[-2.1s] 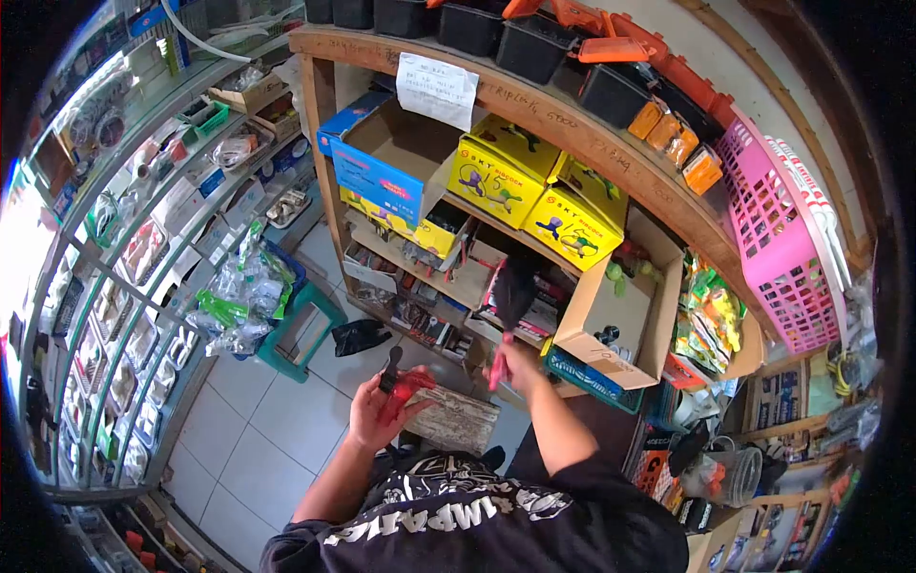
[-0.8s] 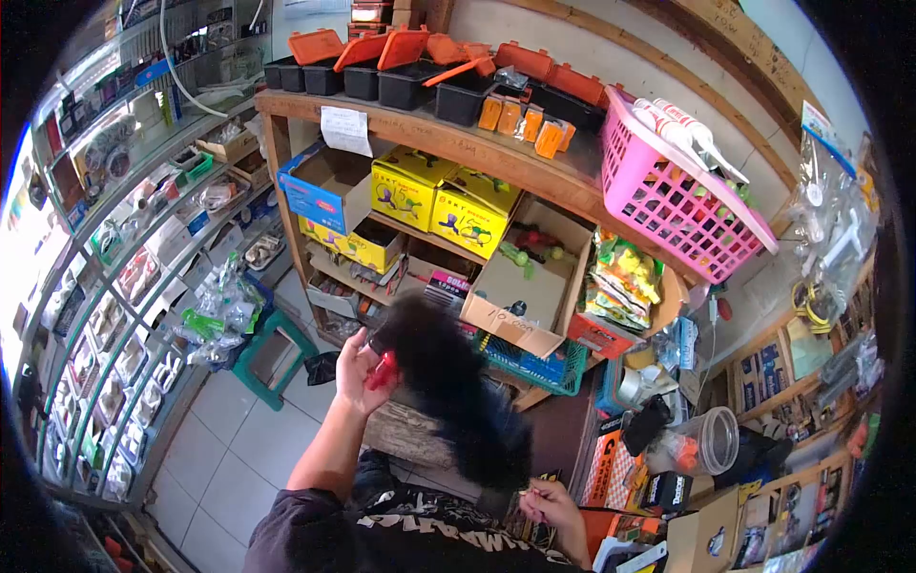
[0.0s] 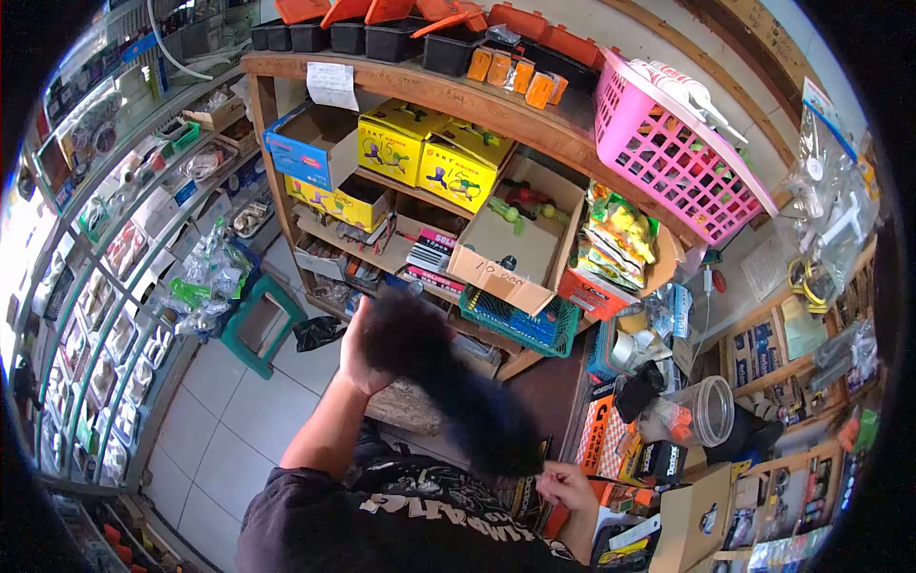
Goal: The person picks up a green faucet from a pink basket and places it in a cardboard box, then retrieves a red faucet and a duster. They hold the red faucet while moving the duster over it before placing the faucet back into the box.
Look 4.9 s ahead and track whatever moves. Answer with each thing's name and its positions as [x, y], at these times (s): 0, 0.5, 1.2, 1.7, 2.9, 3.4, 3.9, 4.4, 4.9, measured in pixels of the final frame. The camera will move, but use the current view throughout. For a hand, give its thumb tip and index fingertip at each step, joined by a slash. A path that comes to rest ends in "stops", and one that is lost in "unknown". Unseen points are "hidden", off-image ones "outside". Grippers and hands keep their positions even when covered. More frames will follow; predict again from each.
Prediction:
red plastic faucet with black handle: [404, 329] [426, 329] [410, 350] [421, 361] hidden [401, 345] [411, 342] [414, 333] [410, 331]
black feather duster with pink handle: [461, 394] [446, 414] [496, 385] [511, 379] [472, 405] [502, 369] [513, 367] [436, 438] [441, 438]
left hand: [360, 295]/[419, 293] [363, 290]/[425, 292] [372, 296]/[434, 295] [375, 302]/[443, 306] [371, 302]/[442, 307] [353, 293]/[420, 290] [356, 286]/[426, 285] stops
right hand: [538, 482]/[536, 482] [538, 483]/[545, 491] [548, 492]/[555, 493] [552, 487]/[563, 494] [551, 500]/[561, 504] [553, 490]/[550, 493] [552, 497]/[552, 472] [542, 494]/[542, 491] [540, 496]/[545, 502]

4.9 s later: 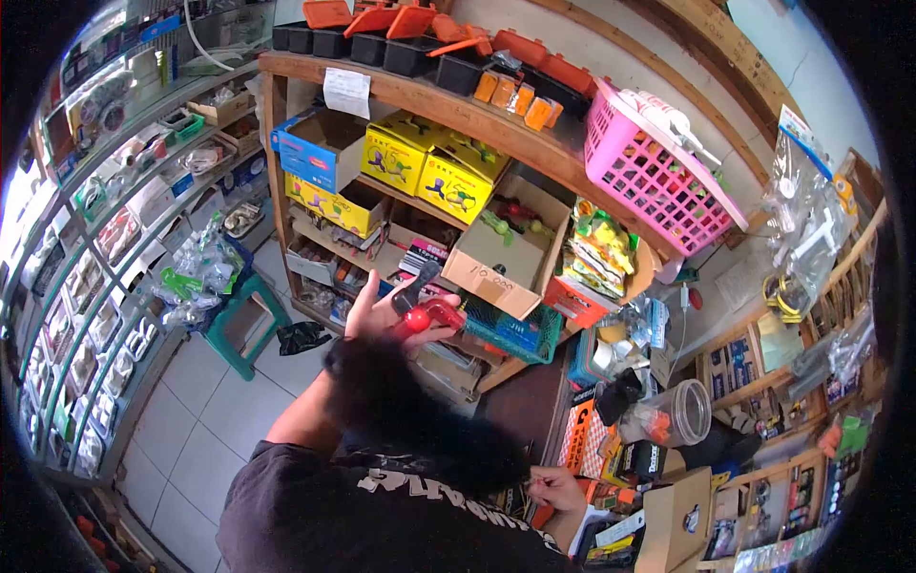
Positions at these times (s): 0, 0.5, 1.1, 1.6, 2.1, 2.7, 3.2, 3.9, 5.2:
red plastic faucet with black handle: [418, 317] [450, 324] [458, 356] [472, 361] [418, 360] [425, 334] [312, 315] [239, 337] [169, 351]
black feather duster with pink handle: [434, 430] [556, 363] [475, 421] [454, 418] [471, 411] [414, 442] [342, 405] [292, 448] [244, 457]
left hand: [372, 269]/[438, 275] [428, 279]/[473, 290] [455, 339]/[454, 342] [419, 318]/[467, 316] [405, 308]/[463, 305] [381, 291]/[445, 287] [250, 287]/[295, 267] [203, 311]/[250, 295] [127, 334]/[161, 296]
right hand: [530, 485]/[535, 492] [555, 470]/[554, 479] [498, 500]/[495, 504] [505, 514]/[503, 502] [514, 512]/[515, 500] [484, 532]/[484, 522] [412, 507]/[419, 516] [367, 530]/[375, 537] [331, 535]/[334, 535]

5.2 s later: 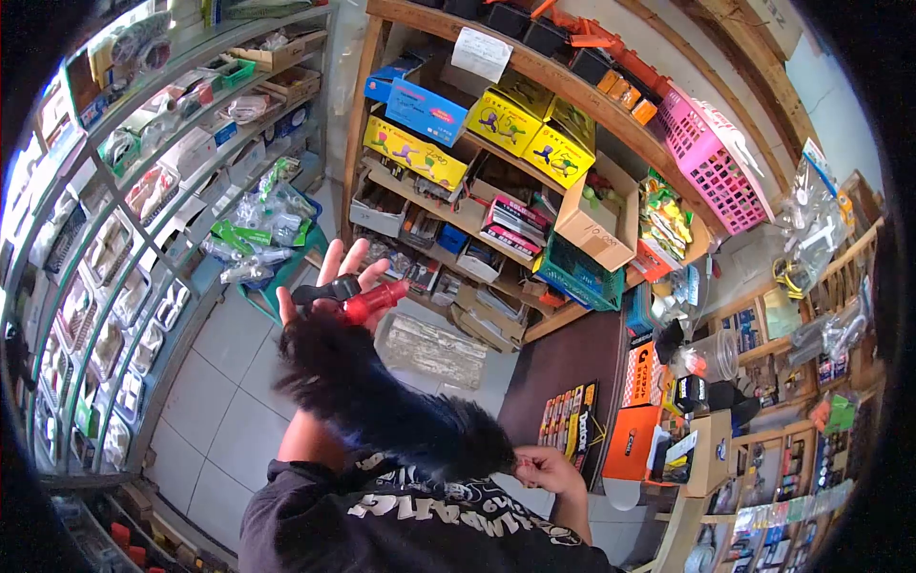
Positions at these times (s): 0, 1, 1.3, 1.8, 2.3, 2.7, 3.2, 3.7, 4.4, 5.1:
red plastic faucet with black handle: [358, 304] [308, 338] [378, 303] [497, 269] [521, 278] [569, 250] [531, 247] [577, 247] [548, 237] [568, 255]
black feather duster with pink handle: [401, 415] [389, 436] [433, 371] [487, 349] [545, 298] [524, 338] [553, 295] [541, 348] [562, 293] [590, 277]
left hand: [276, 289]/[340, 237] [222, 353]/[269, 275] [261, 360]/[300, 270] [408, 301]/[435, 226] [470, 261]/[500, 211] [493, 251]/[529, 204] [505, 234]/[543, 195] [527, 224]/[561, 193] [533, 224]/[560, 199] [512, 231]/[558, 202]
right hand: [518, 467]/[513, 469] [530, 436]/[531, 441] [572, 398]/[565, 407] [603, 365]/[607, 371] [623, 369]/[618, 381] [621, 382]/[608, 387] [629, 372]/[632, 381] [634, 373]/[630, 378] [631, 361]/[631, 369] [637, 364]/[636, 374]

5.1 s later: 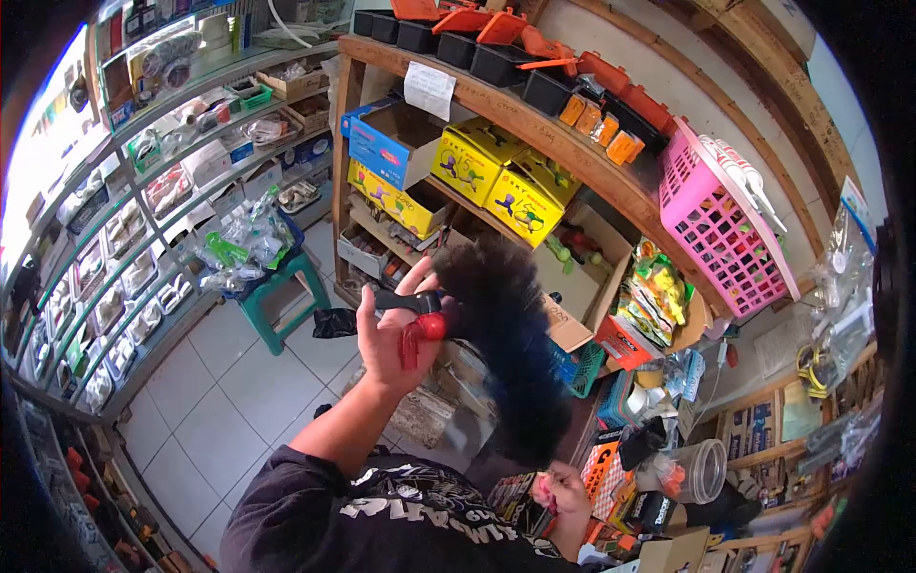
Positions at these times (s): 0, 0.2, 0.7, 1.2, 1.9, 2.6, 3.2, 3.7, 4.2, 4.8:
red plastic faucet with black handle: [426, 324] [421, 311] [368, 250] [324, 250] [341, 241] [431, 316] [574, 326] [586, 283] [595, 264] [592, 277]
black feather duster with pink handle: [515, 355] [423, 418] [489, 222] [447, 211] [488, 150] [494, 157] stops
left hand: [352, 285]/[421, 256] [353, 270]/[422, 248] [315, 216]/[372, 202] [294, 215]/[336, 213] [322, 200]/[363, 207] [438, 271]/[461, 297] [566, 331]/[564, 299] [588, 293]/[591, 259] [591, 264]/[596, 246] [576, 276]/[579, 267]
right hand: [546, 475]/[547, 486] [523, 485]/[521, 491] [501, 331]/[486, 325] [447, 318]/[442, 315] [475, 145]/[502, 158] [430, 334]/[459, 299] [573, 340]/[600, 308] [571, 303]/[591, 276] [609, 330]/[627, 320] [601, 364]/[612, 355]

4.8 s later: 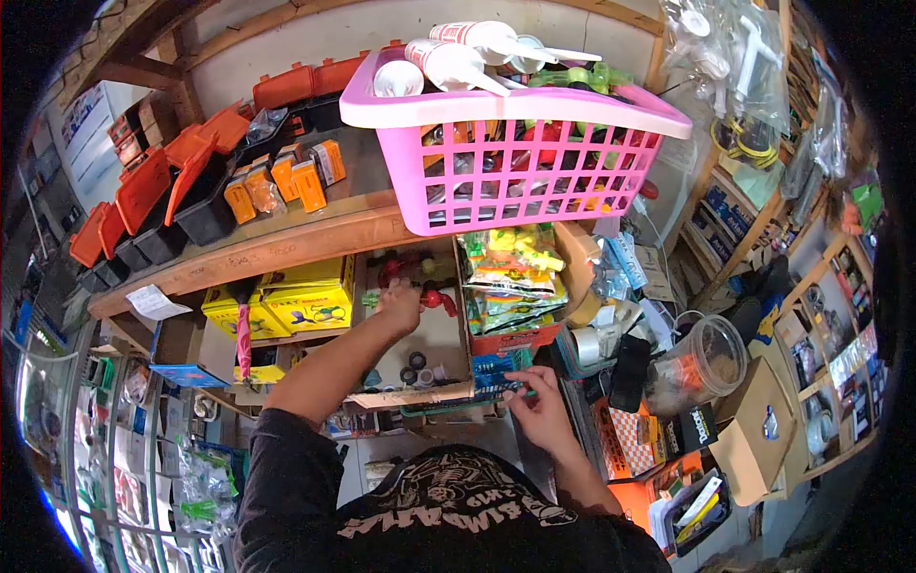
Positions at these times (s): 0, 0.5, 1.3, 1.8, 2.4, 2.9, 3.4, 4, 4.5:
green plastic faucet with black handle: [597, 76] [597, 76] [597, 76] [597, 76] [597, 76] [597, 78] [588, 84] [678, 34] [401, 407]
left hand: [420, 309]/[417, 295] [408, 302]/[400, 280] [518, 197]/[539, 174] [536, 81]/[570, 53] outside [567, 89]/[563, 70] [551, 83]/[559, 81] [695, 51]/[677, 8] [330, 444]/[398, 376]
right hand: [506, 396]/[509, 377] [497, 412]/[496, 395] [701, 267]/[707, 251] [733, 193]/[733, 167] [716, 80]/[709, 59] [634, 93]/[613, 59] [634, 85]/[616, 64] [717, 76]/[723, 67] [437, 418]/[413, 405]

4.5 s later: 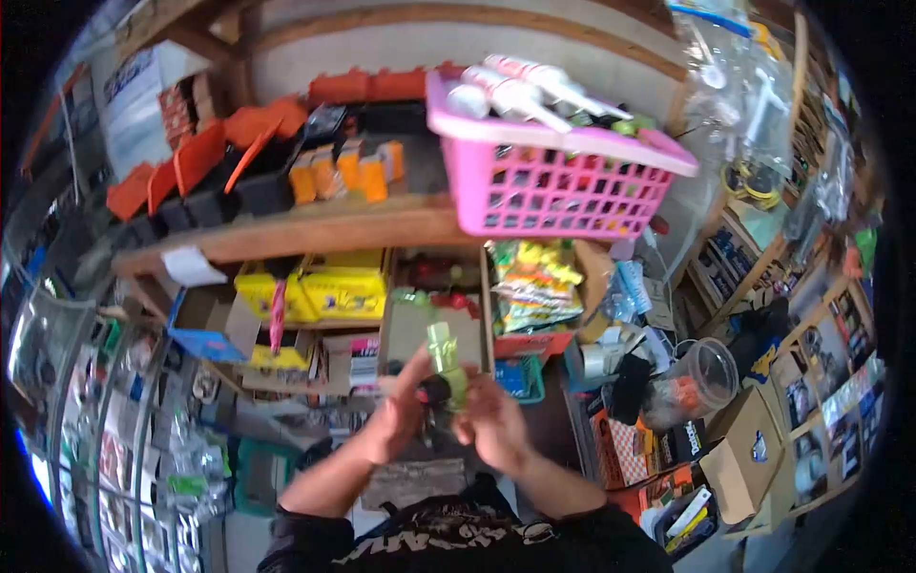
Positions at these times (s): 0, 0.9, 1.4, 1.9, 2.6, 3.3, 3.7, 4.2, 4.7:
black feather duster with pink handle: [279, 282] [268, 286] [382, 509] [410, 483] [386, 509] [402, 457] [377, 529] [396, 507] [452, 510]
green plastic faucet with black handle: [445, 375] [308, 535] [313, 482] [321, 425] [306, 466] [310, 465] [301, 474] [322, 497] [347, 522]
left hand: [387, 394]/[445, 348] [284, 538]/[300, 515] [327, 494]/[336, 477] [297, 446]/[323, 419] [275, 477]/[289, 448] [284, 473]/[298, 453] [277, 480]/[284, 454] [283, 496]/[293, 472] [311, 523]/[326, 497]
right hand: [474, 388]/[452, 377] [269, 295]/[271, 306] [490, 536]/[488, 531] [499, 545]/[501, 536] [482, 524]/[494, 523] [484, 527]/[490, 528] [477, 541]/[479, 528] [500, 548]/[503, 546] outside

